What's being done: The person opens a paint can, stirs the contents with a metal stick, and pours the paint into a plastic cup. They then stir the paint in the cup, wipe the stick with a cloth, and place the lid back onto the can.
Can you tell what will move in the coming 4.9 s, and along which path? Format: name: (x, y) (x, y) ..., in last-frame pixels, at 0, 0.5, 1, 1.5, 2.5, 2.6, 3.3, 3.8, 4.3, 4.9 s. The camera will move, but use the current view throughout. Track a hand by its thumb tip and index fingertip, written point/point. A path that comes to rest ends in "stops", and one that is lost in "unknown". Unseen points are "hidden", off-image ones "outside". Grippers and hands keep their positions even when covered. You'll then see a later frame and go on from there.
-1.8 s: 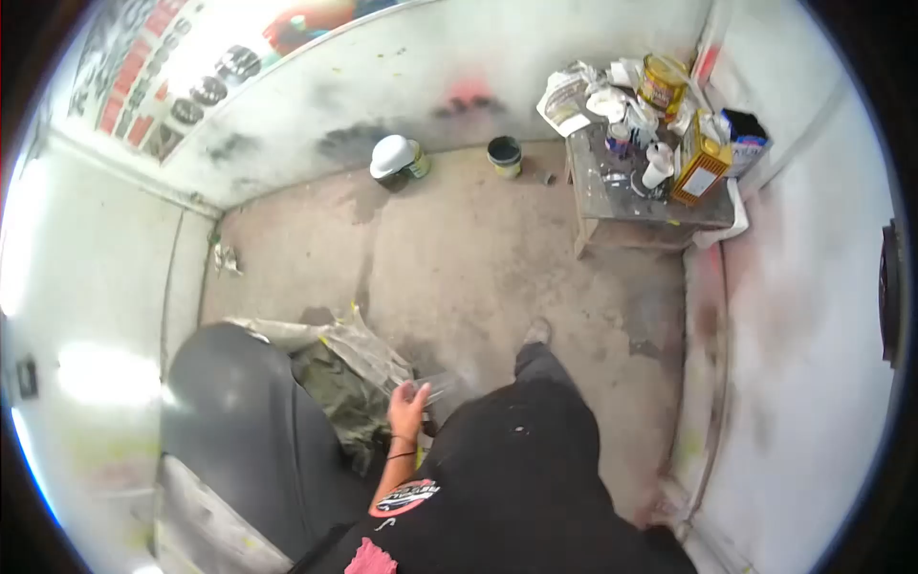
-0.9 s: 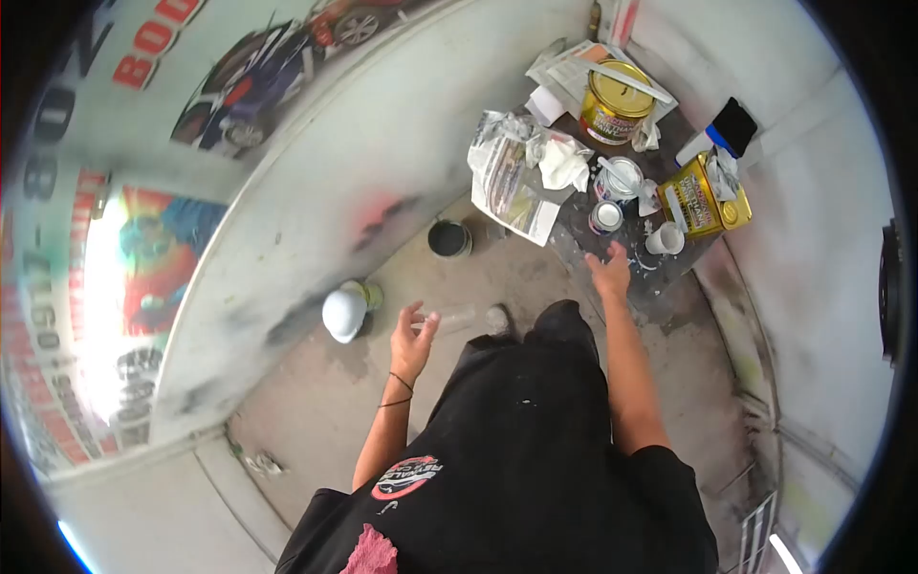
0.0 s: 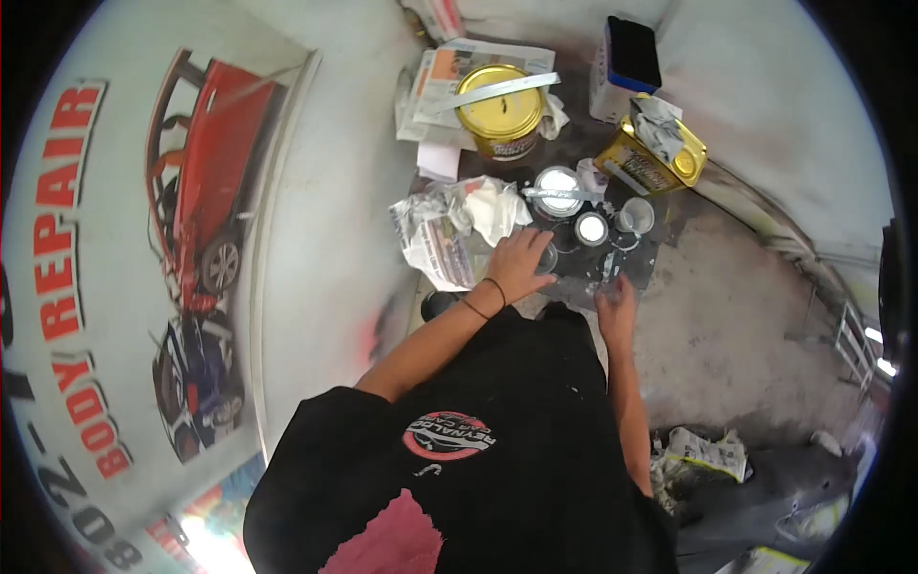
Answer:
round gold paint can lid: (499, 102) (499, 102) (499, 102) (499, 102) (499, 102) (499, 102) (507, 104) (507, 106) (509, 98) (504, 70)
long flat metal stick: (495, 90) (495, 90) (500, 109) (525, 163) hidden hidden (586, 184) (598, 204) (570, 187) (609, 313)
left hand: (552, 280)/(549, 234) (559, 270)/(561, 215) (448, 107)/(439, 114) (496, 147)/(499, 150) (506, 165)/(497, 175) (502, 167)/(495, 175) (500, 140)/(524, 81) (496, 145)/(534, 82) (498, 134)/(537, 77) (517, 79)/(530, 51)
right hand: (596, 295)/(622, 276) (591, 356)/(592, 363) (596, 319)/(599, 316) (520, 138)/(518, 149) (515, 129)/(524, 148) (515, 130)/(530, 148) (553, 164)/(555, 141) (542, 156)/(542, 136) (539, 160)/(544, 147) (584, 314)/(590, 304)

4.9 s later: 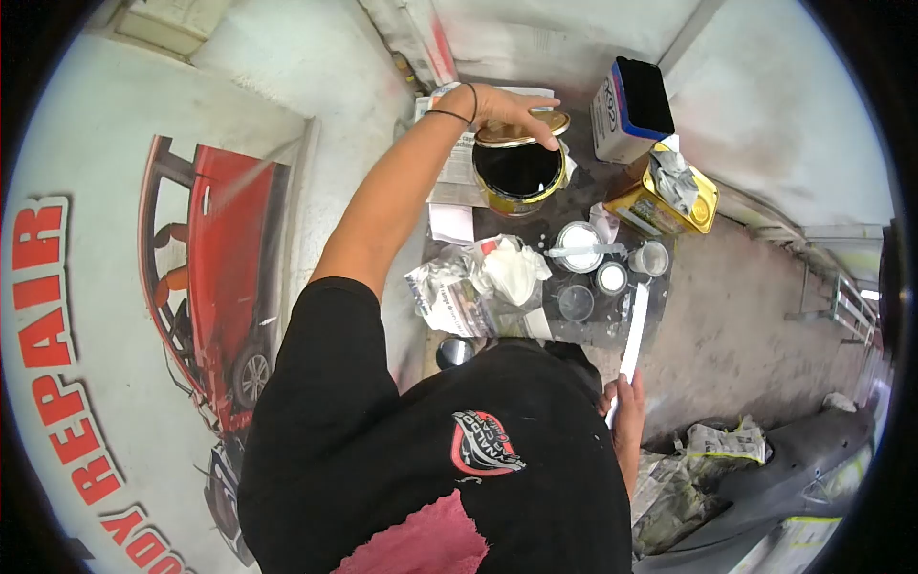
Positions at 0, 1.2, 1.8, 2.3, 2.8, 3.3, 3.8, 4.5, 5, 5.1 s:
round gold paint can lid: (522, 128) (439, 204) (445, 295) (438, 338) (472, 292) (489, 265) stops
long flat metal stick: (631, 349) (607, 305) (559, 202) (514, 155) (510, 163) (508, 166) (515, 159) (593, 163) (598, 119) (601, 109)
left hand: (549, 149)/(548, 105) (349, 193)/(455, 154) (386, 275)/(451, 251) (386, 327)/(436, 299) (423, 276)/(467, 263) (448, 279)/(457, 278) unknown
right hand: (624, 373)/(626, 359) (622, 353)/(624, 336) (604, 216)/(600, 199) (508, 154)/(506, 148) (514, 158)/(513, 151) (519, 161)/(521, 159) (523, 151)/(522, 151) (633, 169)/(622, 165) (675, 139)/(660, 128) (683, 132)/(664, 120)

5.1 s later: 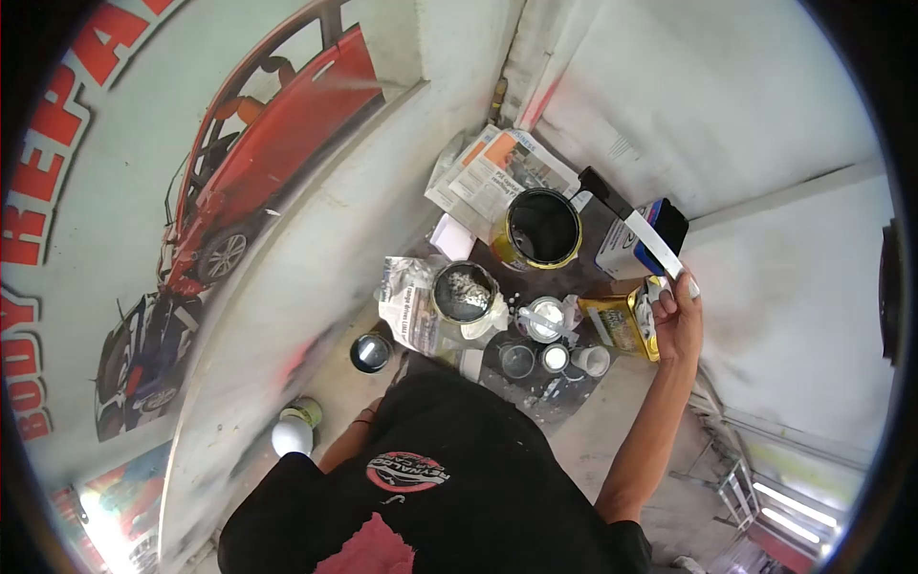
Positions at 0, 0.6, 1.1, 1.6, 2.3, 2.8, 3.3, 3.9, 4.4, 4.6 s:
long flat metal stick: (640, 228) (554, 225) (531, 239) (535, 234) (544, 226) (535, 236) (530, 220) (555, 230) (560, 229) (548, 212)
right hand: (687, 277)/(677, 262) (563, 216)/(568, 214) (533, 246)/(531, 243) (538, 242)/(538, 240) (550, 228)/(553, 223) (535, 236)/(535, 235) (532, 216)/(532, 217) (558, 222)/(566, 221) (562, 217)/(573, 220) (548, 204)/(558, 207)

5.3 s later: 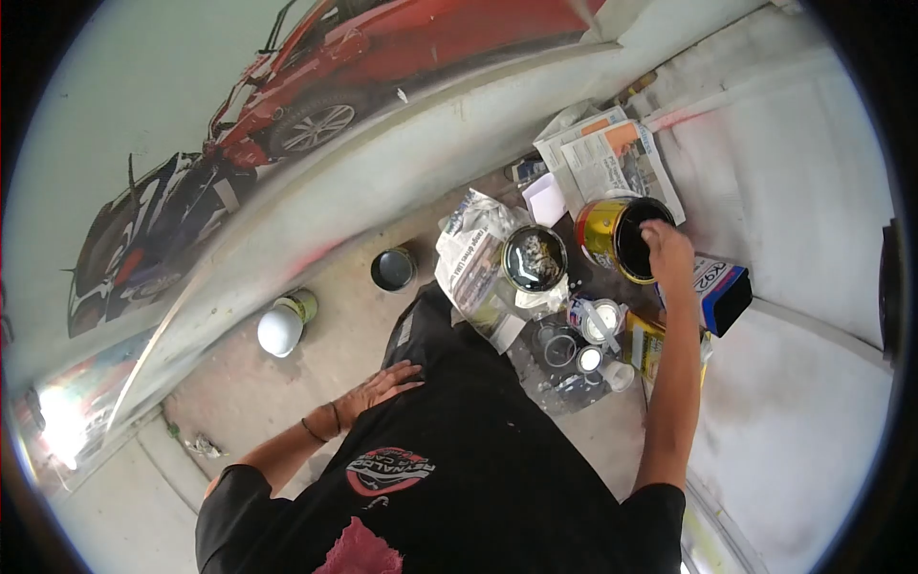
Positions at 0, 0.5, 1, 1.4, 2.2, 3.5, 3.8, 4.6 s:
long flat metal stick: (645, 230) (645, 234) (634, 244) (641, 250) (641, 244) (660, 267) (662, 251) (655, 239)
left hand: (403, 413)/(421, 384) (408, 413)/(429, 384) (407, 411)/(429, 381) (407, 409)/(428, 378) (408, 409)/(428, 375) (417, 387)/(441, 363) (418, 384)/(451, 358) (401, 383)/(424, 357)
right hand: (647, 232)/(646, 227) (648, 233)/(647, 228) (634, 250)/(634, 247) (642, 252)/(643, 249) (640, 241)/(642, 241) (668, 286)/(666, 272) (667, 262)/(664, 250) (658, 238)/(658, 234)

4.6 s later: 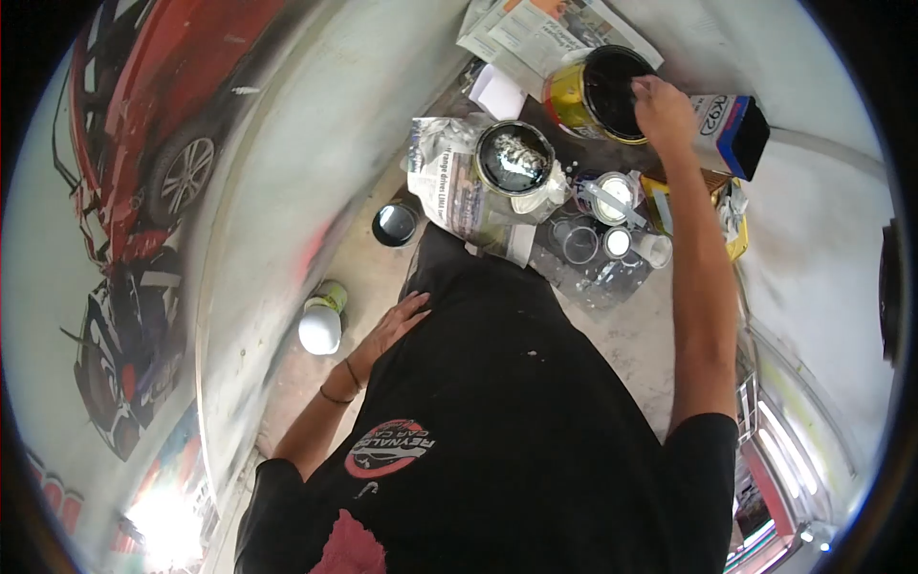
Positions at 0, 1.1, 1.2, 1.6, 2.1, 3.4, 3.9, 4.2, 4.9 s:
long flat metal stick: (634, 89) (631, 87) (612, 86) (612, 97) (633, 82) (637, 90) (664, 111) (657, 104) (630, 103)
left hand: (419, 348)/(431, 313) (434, 361)/(441, 325) (437, 362)/(444, 327) (441, 365)/(447, 328) (441, 361)/(449, 327) (429, 341)/(443, 303) (433, 183)/(425, 149) (594, 143)/(559, 116) (576, 16)/(585, 26)
right hand: (636, 86)/(635, 82) (638, 87)/(634, 81) (617, 86)/(611, 79) (619, 94)/(613, 90) (632, 90)/(628, 84) (644, 95)/(644, 90) (677, 111)/(684, 119) (673, 102)/(677, 105) (655, 108)/(659, 106)

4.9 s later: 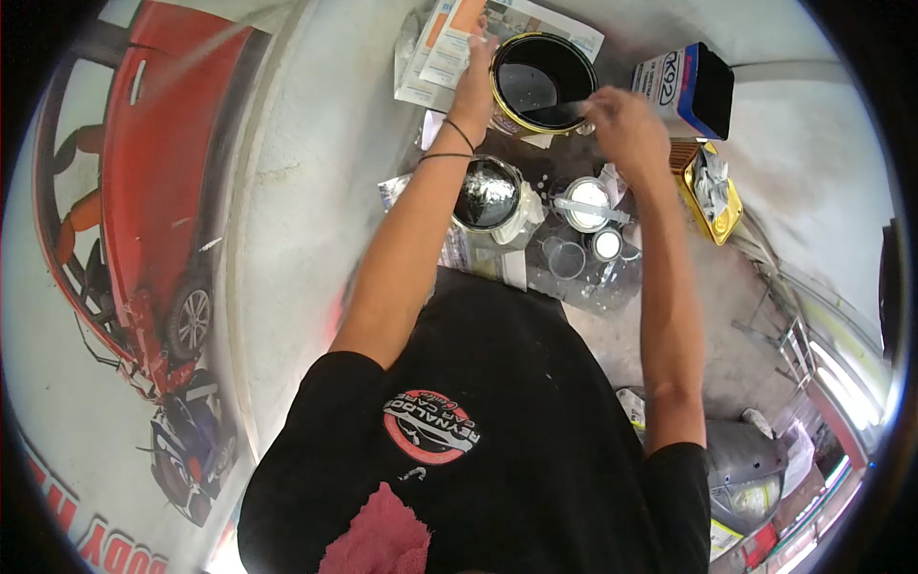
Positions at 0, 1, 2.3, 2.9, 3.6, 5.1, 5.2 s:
round yellow paint can: (542, 86) (534, 99) (548, 189) (554, 193) (554, 189) stops
long flat metal stick: (561, 112) (545, 86) (631, 286) (642, 294) (642, 294) (649, 304) (651, 304)
left hand: (475, 42)/(497, 42) (465, 104)/(531, 89) (503, 247)/(547, 207) (518, 267)/(551, 219) (519, 263)/(547, 220) unknown
right hand: (587, 108)/(594, 102) (561, 70)/(564, 65) (641, 294)/(644, 279) (650, 304)/(652, 287) (650, 303)/(653, 286) (653, 312)/(656, 297) (654, 312)/(657, 297)

